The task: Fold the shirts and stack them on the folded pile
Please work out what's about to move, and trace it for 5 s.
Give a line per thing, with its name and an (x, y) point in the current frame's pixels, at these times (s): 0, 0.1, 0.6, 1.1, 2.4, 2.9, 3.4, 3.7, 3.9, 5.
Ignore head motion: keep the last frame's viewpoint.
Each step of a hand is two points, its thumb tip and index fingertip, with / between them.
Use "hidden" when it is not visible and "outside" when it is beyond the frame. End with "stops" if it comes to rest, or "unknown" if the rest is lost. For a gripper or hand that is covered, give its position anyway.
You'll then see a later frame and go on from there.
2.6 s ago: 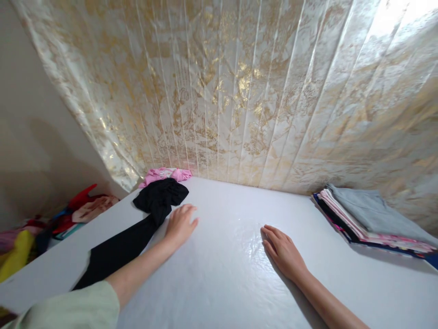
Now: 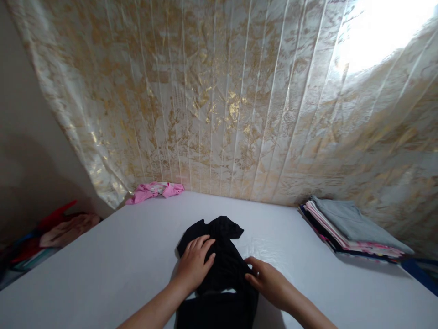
black T-shirt: (220, 270) (221, 269) (234, 261) (230, 260) (226, 252) (221, 266) (213, 266) (219, 272) (230, 287) (227, 284)
left hand: (212, 253)/(215, 241) (212, 253)/(215, 239) (211, 276)/(214, 249) (201, 268)/(206, 268) (188, 249)/(190, 248) (187, 285)/(196, 272) (147, 195)/(154, 189) (207, 163)/(209, 150) (235, 214)/(243, 203) (217, 287)/(224, 264)
right hand: (251, 276)/(244, 268) (255, 276)/(250, 272) (257, 261)/(252, 245) (253, 301)/(243, 285) (274, 283)/(266, 270) (270, 254)/(262, 251) (270, 263)/(263, 270) (278, 248)/(265, 231) (291, 275)/(283, 260) (243, 240)/(237, 233)

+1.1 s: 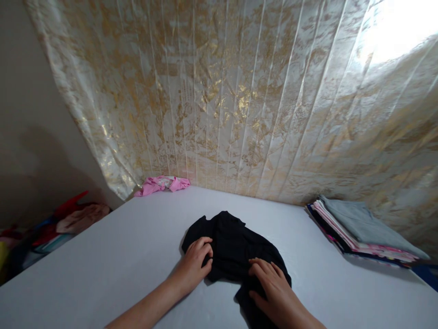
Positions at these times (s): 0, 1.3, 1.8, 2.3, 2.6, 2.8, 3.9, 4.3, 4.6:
black T-shirt: (236, 254) (234, 246) (229, 259) (224, 256) (229, 263) (236, 279) (232, 277) stops
left hand: (207, 260)/(212, 261) (195, 241)/(196, 240) (193, 276)/(202, 264) (156, 188)/(162, 183) (215, 158)/(217, 145) (241, 210)/(249, 199) (222, 280)/(229, 258) (222, 276)/(227, 259) (216, 223)/(218, 222)
right hand: (258, 295)/(248, 279) (279, 279)/(271, 266) (276, 251)/(268, 247) (280, 259)/(271, 265) (288, 245)/(273, 228) (298, 272)/(289, 258) (249, 236)/(242, 228) (304, 232)/(303, 230) (280, 229)/(276, 223)

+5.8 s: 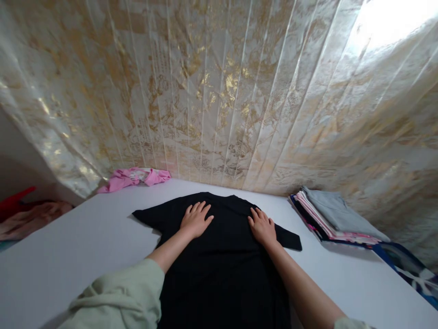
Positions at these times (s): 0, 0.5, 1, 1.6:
left hand: (212, 216)/(210, 206) (217, 224)/(216, 215) (220, 210)/(218, 201) (216, 211)/(215, 202)
right hand: (250, 216)/(252, 208) (257, 229)/(260, 219) (235, 214)/(238, 205) (246, 213)/(250, 205)

